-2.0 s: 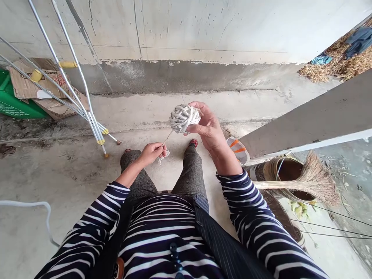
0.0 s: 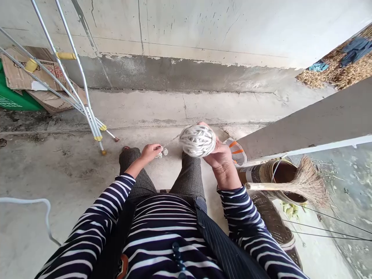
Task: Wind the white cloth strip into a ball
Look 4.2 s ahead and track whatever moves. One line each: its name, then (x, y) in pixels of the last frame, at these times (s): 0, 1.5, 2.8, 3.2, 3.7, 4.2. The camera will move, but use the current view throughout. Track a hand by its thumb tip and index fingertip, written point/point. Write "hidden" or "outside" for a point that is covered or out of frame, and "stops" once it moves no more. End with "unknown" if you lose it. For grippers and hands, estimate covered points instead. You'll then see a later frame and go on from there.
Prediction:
ball of white cloth strip: (198, 141) (313, 112) (226, 88) outside (183, 99) (190, 99)
left hand: (163, 150)/(162, 150) (151, 130)/(151, 134) (166, 143)/(167, 152) (161, 143)/(162, 150) (159, 134)/(158, 128) (171, 132)/(172, 139)
right hand: (205, 148)/(193, 127) (305, 125)/(286, 104) (238, 96)/(230, 78) outside (193, 105)/(182, 86) (201, 105)/(197, 92)

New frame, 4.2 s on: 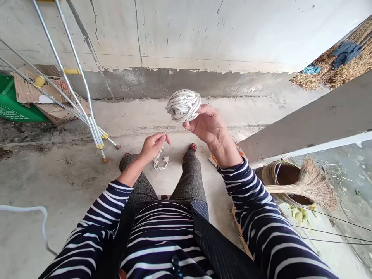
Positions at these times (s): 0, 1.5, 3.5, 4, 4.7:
ball of white cloth strip: (184, 105) (189, 122) (166, 124) (179, 118) (177, 155)
left hand: (168, 136)/(169, 143) (160, 158)/(158, 157) (167, 137)/(168, 142) (163, 158)/(164, 170) (163, 144)/(163, 150)
right hand: (192, 110)/(189, 99) (193, 129)/(199, 114) (165, 136)/(175, 115) (173, 127)/(179, 113) (184, 159)/(176, 143)

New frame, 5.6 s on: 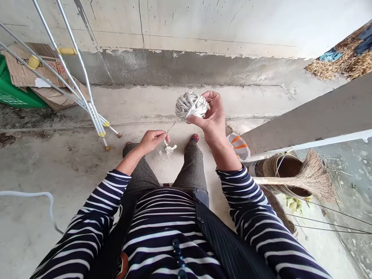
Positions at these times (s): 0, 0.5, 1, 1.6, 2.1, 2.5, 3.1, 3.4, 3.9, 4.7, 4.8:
ball of white cloth strip: (191, 107) (191, 97) (177, 107) (207, 79) (181, 132) (181, 141) (209, 105) (221, 105) (221, 105) (196, 108) (198, 105)
left hand: (168, 135)/(168, 142) (171, 134)/(170, 144) (179, 122)/(176, 125) (174, 141)/(175, 149) (161, 133)/(160, 145) (172, 134)/(172, 136) (166, 134)/(166, 135) (153, 131)/(155, 130) (153, 134)/(156, 129) (172, 136)/(174, 142) (170, 136)/(172, 141)

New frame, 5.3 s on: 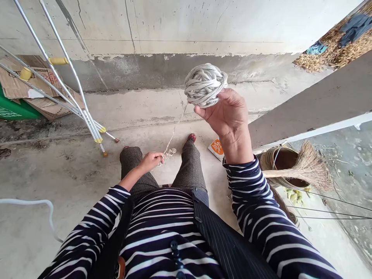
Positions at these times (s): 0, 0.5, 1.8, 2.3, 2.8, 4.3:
ball of white cloth strip: (205, 85) (174, 105) (172, 105) (184, 101) (177, 100) (188, 118)
left hand: (162, 157)/(164, 161) (174, 124)/(174, 130) (178, 122)/(178, 132) (171, 144)/(170, 156) (168, 143)/(170, 150) (167, 144)/(169, 148)
right hand: (213, 94)/(212, 75) (181, 111)/(181, 95) (173, 111)/(175, 87) (178, 111)/(187, 89) (172, 114)/(177, 90) (193, 128)/(186, 105)

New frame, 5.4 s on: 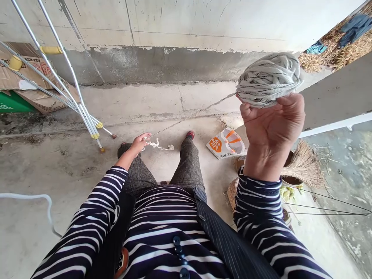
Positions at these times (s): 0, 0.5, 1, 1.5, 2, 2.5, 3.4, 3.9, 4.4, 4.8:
ball of white cloth strip: (270, 79) (316, 52) (337, 33) (201, 68) (197, 76) (230, 56) (172, 95) (181, 103) (170, 139) (169, 142)
left hand: (150, 141)/(151, 135) (144, 135)/(143, 131) (132, 131)/(130, 130) (168, 115)/(169, 113) (182, 119)/(183, 130) (162, 143)/(163, 151) (175, 115)/(177, 123) (171, 138)/(167, 150) (162, 130)/(157, 140) (165, 132)/(161, 141)
right hand: (271, 95)/(289, 60) (314, 77)/(331, 55) unknown

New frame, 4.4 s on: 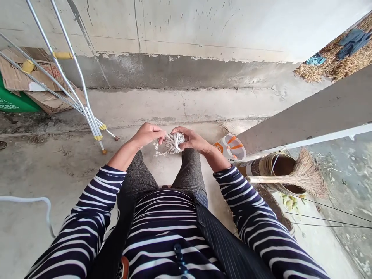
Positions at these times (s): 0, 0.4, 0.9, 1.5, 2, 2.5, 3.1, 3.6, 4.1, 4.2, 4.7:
ball of white cloth strip: (174, 143) (173, 146) (192, 146) (223, 135) (202, 138) (200, 130) (258, 78) (328, 36) (337, 21) (256, 62) (190, 106)
left hand: (167, 133)/(162, 143) (169, 136)/(165, 145) (163, 141)/(161, 143) (154, 144)/(156, 144) (162, 142)/(164, 136) (177, 137)/(177, 145) (158, 143)/(160, 150) (158, 140)/(159, 147) (155, 150)/(157, 149) (157, 147)/(158, 143) (177, 124)/(178, 131)
right hand: (178, 148)/(171, 134) (173, 152)/(173, 138) (198, 152)/(193, 137) (232, 136)/(226, 125) (207, 142)/(206, 129) (208, 128)/(204, 120) (278, 79)/(276, 80) unknown

